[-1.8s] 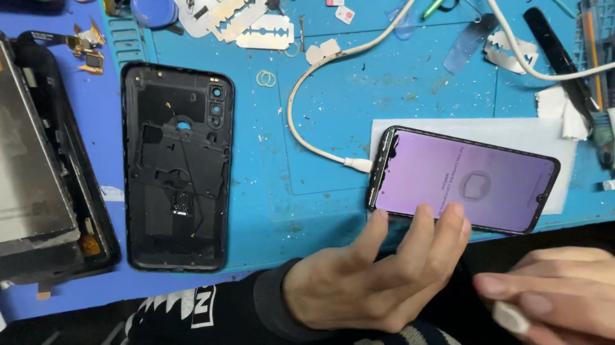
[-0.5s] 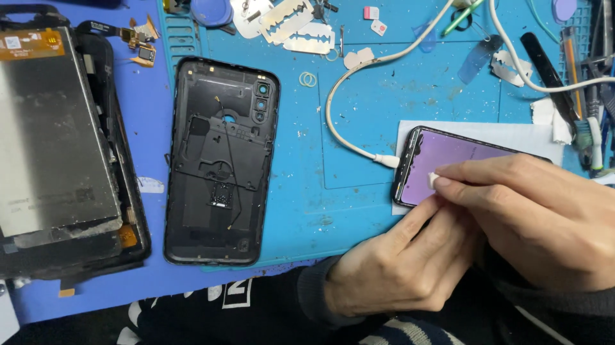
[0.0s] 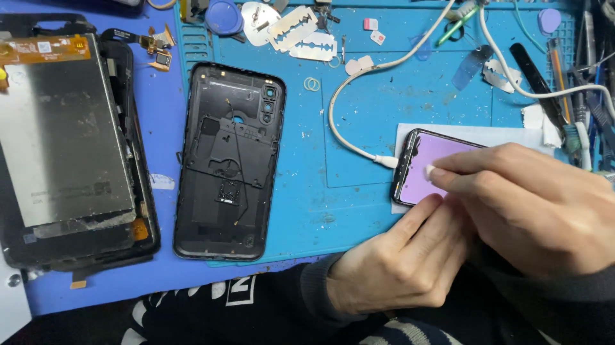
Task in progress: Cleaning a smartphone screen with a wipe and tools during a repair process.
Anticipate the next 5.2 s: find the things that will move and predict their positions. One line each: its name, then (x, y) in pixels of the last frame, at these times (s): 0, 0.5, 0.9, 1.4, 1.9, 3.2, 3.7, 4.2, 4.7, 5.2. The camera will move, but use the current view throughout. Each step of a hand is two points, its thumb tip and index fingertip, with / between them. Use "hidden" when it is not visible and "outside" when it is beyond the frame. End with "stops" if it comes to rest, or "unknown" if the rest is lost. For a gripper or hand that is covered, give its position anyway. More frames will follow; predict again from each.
small folded white wipe: (430, 172) (430, 178) (421, 170) (436, 184) (419, 165) (430, 176) (421, 164) (417, 157) (439, 180) (439, 165)
left hand: (449, 258)/(456, 215) (448, 257)/(454, 215) (441, 264)/(450, 220) (447, 263)/(455, 220) (440, 262)/(443, 224) (441, 260)/(443, 221) (438, 262)/(439, 221) (437, 265)/(442, 225) (442, 258)/(447, 217) (452, 256)/(454, 221)
right hand: (457, 190)/(443, 174) (457, 186)/(440, 173) (452, 184)/(441, 171) (451, 191)/(453, 185) (449, 185)/(439, 172) (443, 181)/(452, 180) (442, 178)/(451, 176) (441, 183)/(437, 170) (445, 193)/(448, 175) (458, 184)/(456, 162)

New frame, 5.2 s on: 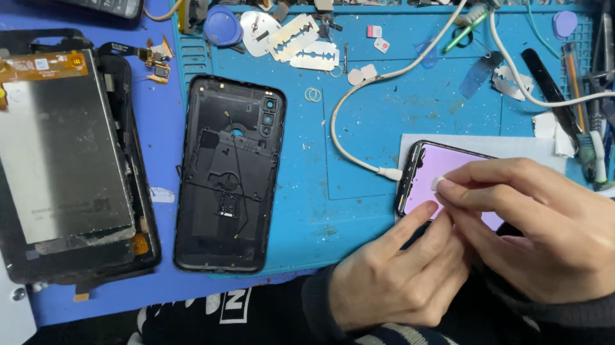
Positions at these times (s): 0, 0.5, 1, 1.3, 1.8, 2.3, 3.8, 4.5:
small folded white wipe: (437, 184) (440, 193) (438, 167) (444, 180) (456, 187) (464, 190) (434, 178) (445, 198)
left hand: (452, 276)/(454, 239) (448, 274)/(451, 232) (443, 267)/(454, 231) (431, 208)/(449, 201) (421, 211)/(441, 203) (439, 243)/(459, 229) (458, 291)/(463, 244) (456, 294)/(470, 240)
right hand: (457, 202)/(454, 181) (455, 204)/(453, 187) (459, 198)/(454, 186) (460, 205)/(462, 190) (463, 212)/(472, 199) (478, 222)/(485, 207) (456, 198)/(459, 190) (449, 209)/(461, 196)

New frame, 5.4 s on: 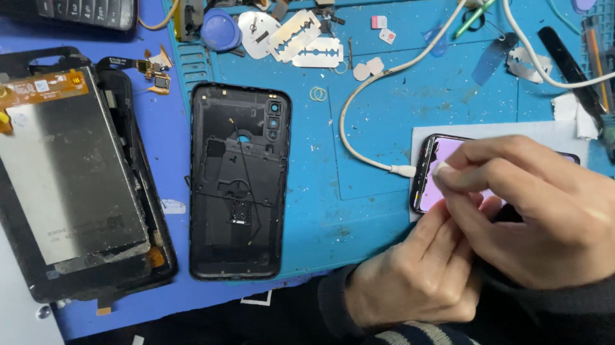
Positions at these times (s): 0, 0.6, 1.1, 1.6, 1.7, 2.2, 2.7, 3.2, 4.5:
small folded white wipe: (439, 171) (430, 159) (434, 165) (428, 177) (425, 165) (424, 177) (430, 184) (430, 182) (428, 166)
left hand: (453, 276)/(470, 214) (453, 278)/(461, 224) (454, 274)/(464, 219) (451, 276)/(461, 222) (450, 276)/(462, 220) (450, 272)/(461, 217) (451, 273)/(463, 219) stops
right hand: (443, 183)/(451, 170) (441, 177)/(449, 162) (440, 178)/(450, 168) (439, 194)/(439, 178) (441, 191)/(439, 174) (441, 192)/(439, 176) (438, 191)/(441, 174) (441, 193)/(449, 178) (447, 190)/(443, 177)

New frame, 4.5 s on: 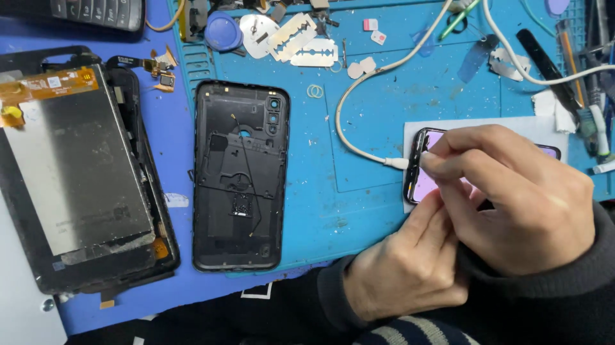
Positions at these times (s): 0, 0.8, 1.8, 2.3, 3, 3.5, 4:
small folded white wipe: (425, 159) (429, 156) (431, 166) (432, 173) (428, 152) (429, 167) (434, 177)

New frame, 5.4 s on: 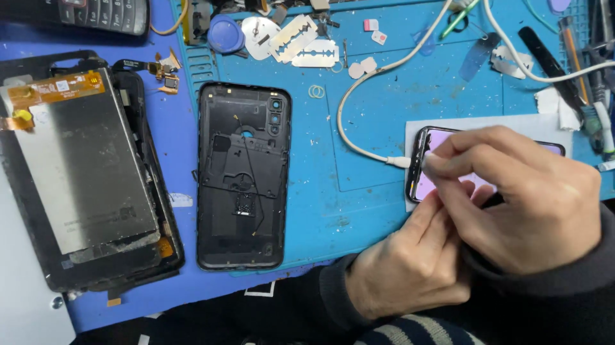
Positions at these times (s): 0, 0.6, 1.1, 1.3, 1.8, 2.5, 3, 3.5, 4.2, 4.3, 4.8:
small folded white wipe: (427, 160) (427, 156) (429, 166) (429, 172) (426, 166) (425, 169) (433, 179) (422, 162) (428, 174) (420, 160) (431, 173)
left hand: (449, 269)/(464, 211) (453, 268)/(466, 209) (452, 275)/(467, 212) (454, 265)/(466, 210) (451, 270)/(465, 212) (451, 269)/(459, 216) (451, 263)/(459, 212) (453, 272)/(461, 217) (451, 266)/(458, 210) (452, 266)/(459, 213) (452, 266)/(452, 217)
right hand: (437, 173)/(440, 161) (438, 167)/(442, 159) (438, 173)/(444, 164) (441, 177)/(442, 165) (442, 179)/(444, 166) (445, 181)/(439, 169) (445, 183)/(443, 175) (443, 180)/(444, 173) (442, 176)/(440, 167) (440, 170)/(439, 161) (445, 178)/(443, 169)

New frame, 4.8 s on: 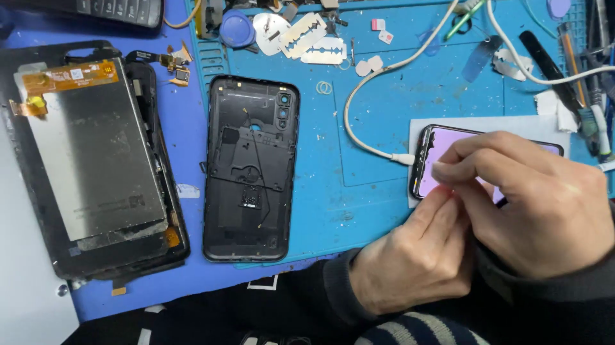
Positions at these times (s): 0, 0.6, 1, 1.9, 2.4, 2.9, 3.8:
small folded white wipe: (435, 170) (433, 173) (432, 169) (422, 165) (428, 175) (420, 163) (422, 156)
left hand: (453, 262)/(453, 214) (448, 253)/(447, 213) (443, 253)/(448, 206) (442, 258)/(449, 207) (443, 256)/(447, 209) (443, 263)/(446, 212) (446, 262)/(451, 209)
right hand: (449, 175)/(447, 166) (446, 188)/(444, 169) (441, 179)/(442, 163) (432, 168)/(441, 166) (432, 173)/(437, 167) (430, 165)/(441, 164) (437, 166)/(439, 158)

